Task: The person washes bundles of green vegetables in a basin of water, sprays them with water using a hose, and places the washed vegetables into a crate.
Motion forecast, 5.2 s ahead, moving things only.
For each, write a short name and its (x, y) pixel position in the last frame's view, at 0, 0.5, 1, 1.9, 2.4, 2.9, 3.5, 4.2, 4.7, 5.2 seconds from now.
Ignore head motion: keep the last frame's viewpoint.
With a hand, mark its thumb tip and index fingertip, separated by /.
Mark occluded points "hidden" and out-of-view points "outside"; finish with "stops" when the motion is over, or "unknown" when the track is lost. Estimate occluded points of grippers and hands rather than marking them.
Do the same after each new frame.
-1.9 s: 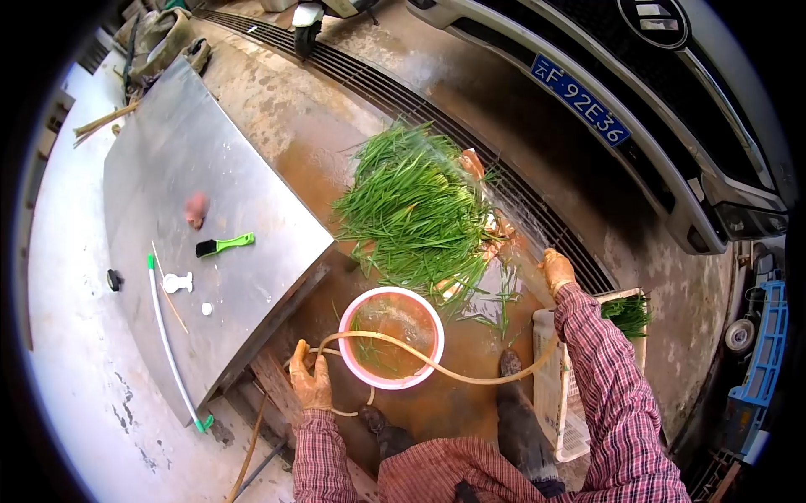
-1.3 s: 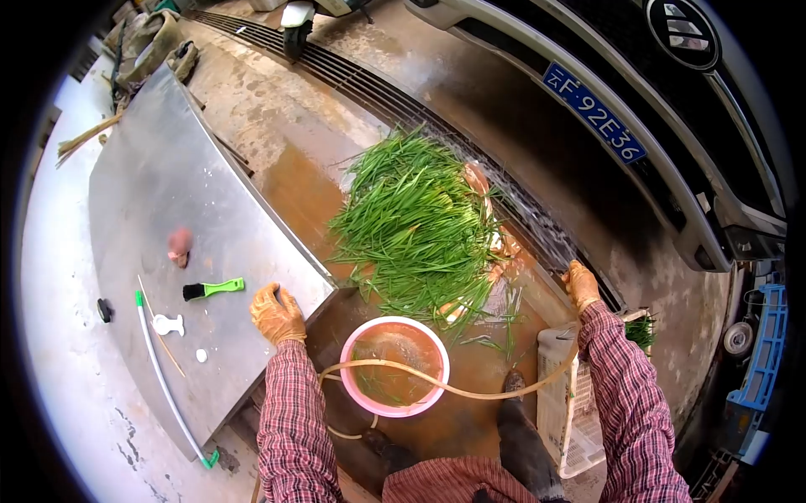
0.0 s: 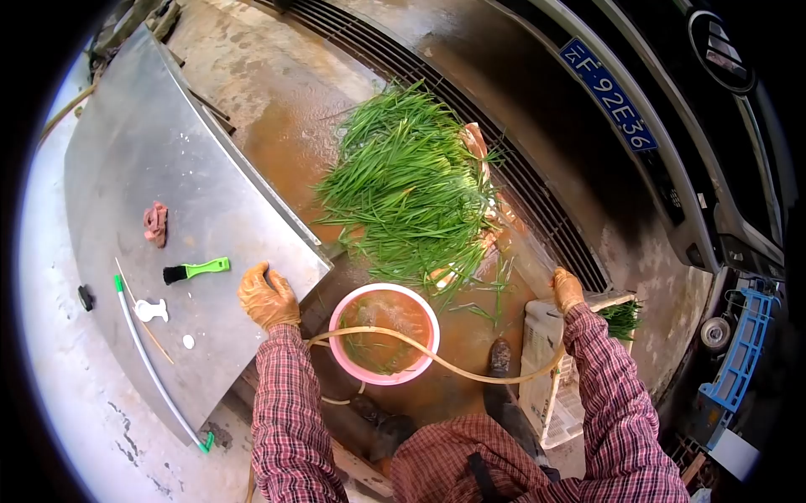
right hand: (555, 265)/(552, 283) (560, 258)/(555, 273) (564, 258)/(559, 271) (556, 285)/(551, 299) (549, 291)/(545, 307) (531, 281)/(525, 296) (515, 264)/(515, 281) (515, 255)/(512, 271) (547, 260)/(541, 276) (557, 260)/(549, 275)

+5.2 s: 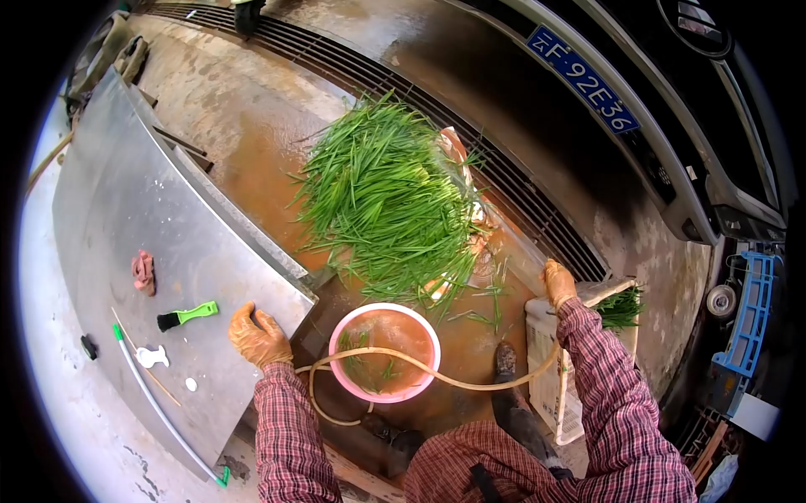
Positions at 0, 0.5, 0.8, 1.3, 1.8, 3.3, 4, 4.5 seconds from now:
right hand: (548, 260)/(541, 277) (550, 255)/(543, 271) (553, 254)/(546, 270) (551, 251)/(546, 268) (546, 254)/(541, 269) (479, 258)/(490, 257) (482, 265)/(491, 265) (498, 283)/(508, 285)

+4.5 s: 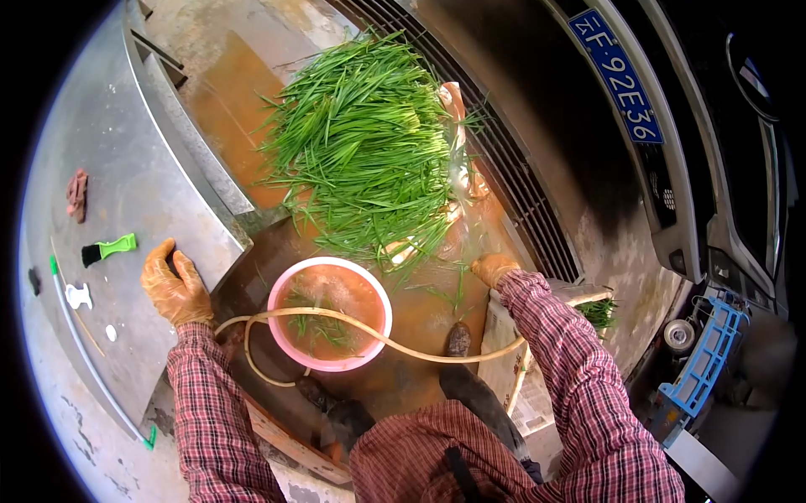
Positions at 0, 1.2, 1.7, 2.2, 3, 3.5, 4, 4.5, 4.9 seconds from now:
yellow rubber hose: (375, 334) (367, 335) (366, 334) (369, 336) (344, 333) (349, 334) (368, 336) stops
right hand: (475, 262)/(485, 266) (465, 234)/(473, 235) (466, 236)/(474, 236) (461, 260)/(469, 262) (409, 248)/(419, 241) (426, 243)/(435, 239) (462, 244)/(470, 247) (470, 257)/(475, 259) (474, 259)/(480, 259)

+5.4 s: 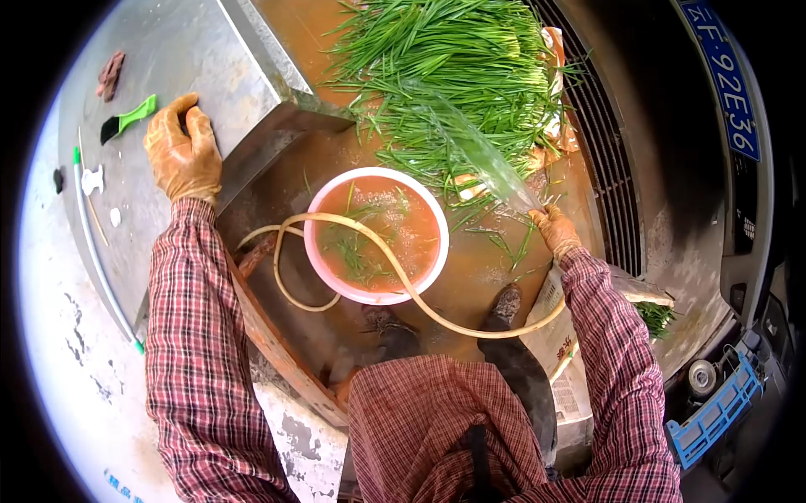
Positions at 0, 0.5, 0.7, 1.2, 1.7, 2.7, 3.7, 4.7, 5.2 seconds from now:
yellow rubber hose: (393, 260) (377, 264) (375, 267) (282, 273) (313, 268) (332, 306) (281, 323) (276, 265) (280, 290)
left hand: (195, 110)/(192, 98) (385, 294)/(365, 290) (386, 295)/(373, 288) (285, 273)/(282, 274) (302, 224)/(290, 211) (380, 323)/(379, 311) (294, 339)/(298, 333) (255, 236)/(258, 238) (288, 282)/(293, 278)
right hand: (533, 210)/(544, 206) (488, 251)/(494, 258) (464, 261)/(469, 270) (407, 247)/(415, 247) (407, 224)/(412, 224) (450, 312)/(458, 319) (413, 321)/(414, 316) (383, 280)/(384, 276) (383, 264)/(382, 259)

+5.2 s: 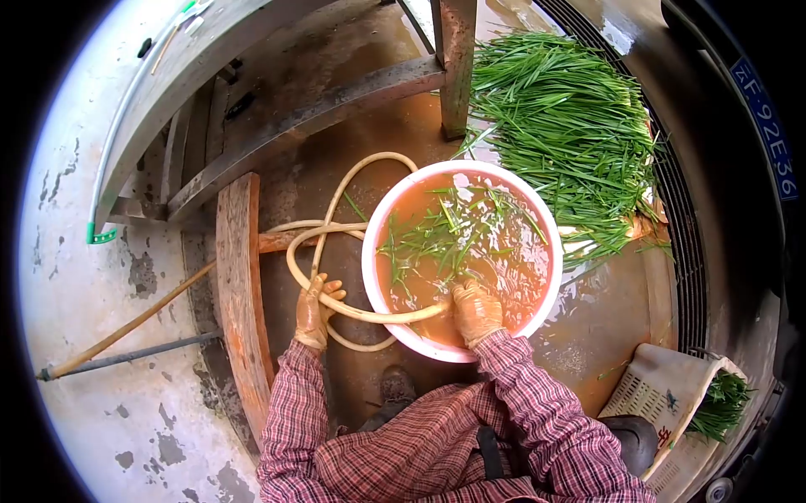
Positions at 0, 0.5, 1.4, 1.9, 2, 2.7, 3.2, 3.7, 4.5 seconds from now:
yellow rubber hose: (302, 279) (331, 301) (350, 304) (350, 314) (349, 312) (362, 315) (353, 324) (363, 338) (386, 316)
handful of loose green leaves: (443, 235) (443, 235) (390, 268) (446, 237) (500, 214) (621, 289) (641, 259) (591, 236) (603, 272)
left hand: (318, 274)/(326, 276) (366, 310)/(375, 324) (401, 322)/(400, 326) (396, 330)/(398, 334) (398, 336)/(397, 344) (402, 332)/(397, 364) (401, 355)/(390, 377) (405, 371)/(396, 380) (393, 330)/(413, 335)
right hand: (461, 299)/(459, 294) (492, 264)/(506, 257) (369, 259)/(382, 252) (438, 241)/(429, 222) (490, 216)/(481, 196) (633, 286)/(635, 270) (651, 259)/(648, 226) (599, 224)/(595, 200) (598, 338)/(589, 307)

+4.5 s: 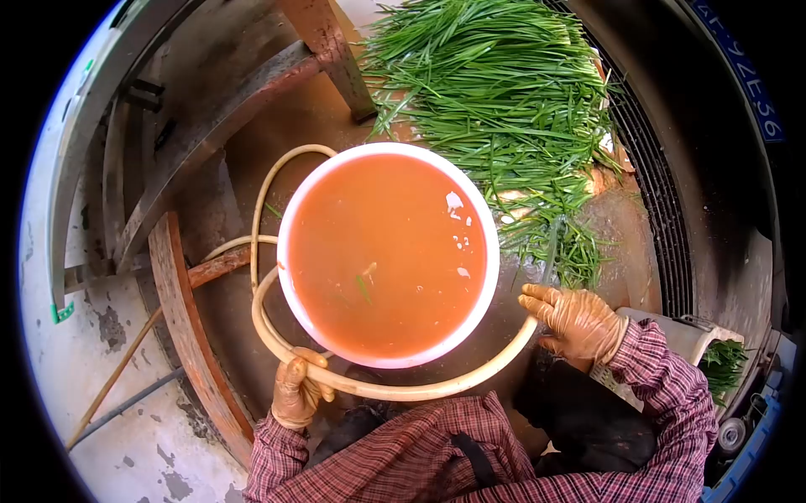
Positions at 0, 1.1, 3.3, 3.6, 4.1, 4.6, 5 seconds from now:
yellow rubber hose: (280, 350) (301, 343) hidden (264, 344) (287, 366) stops
right hand: (543, 334)/(527, 299) (455, 269)/(460, 250) unknown

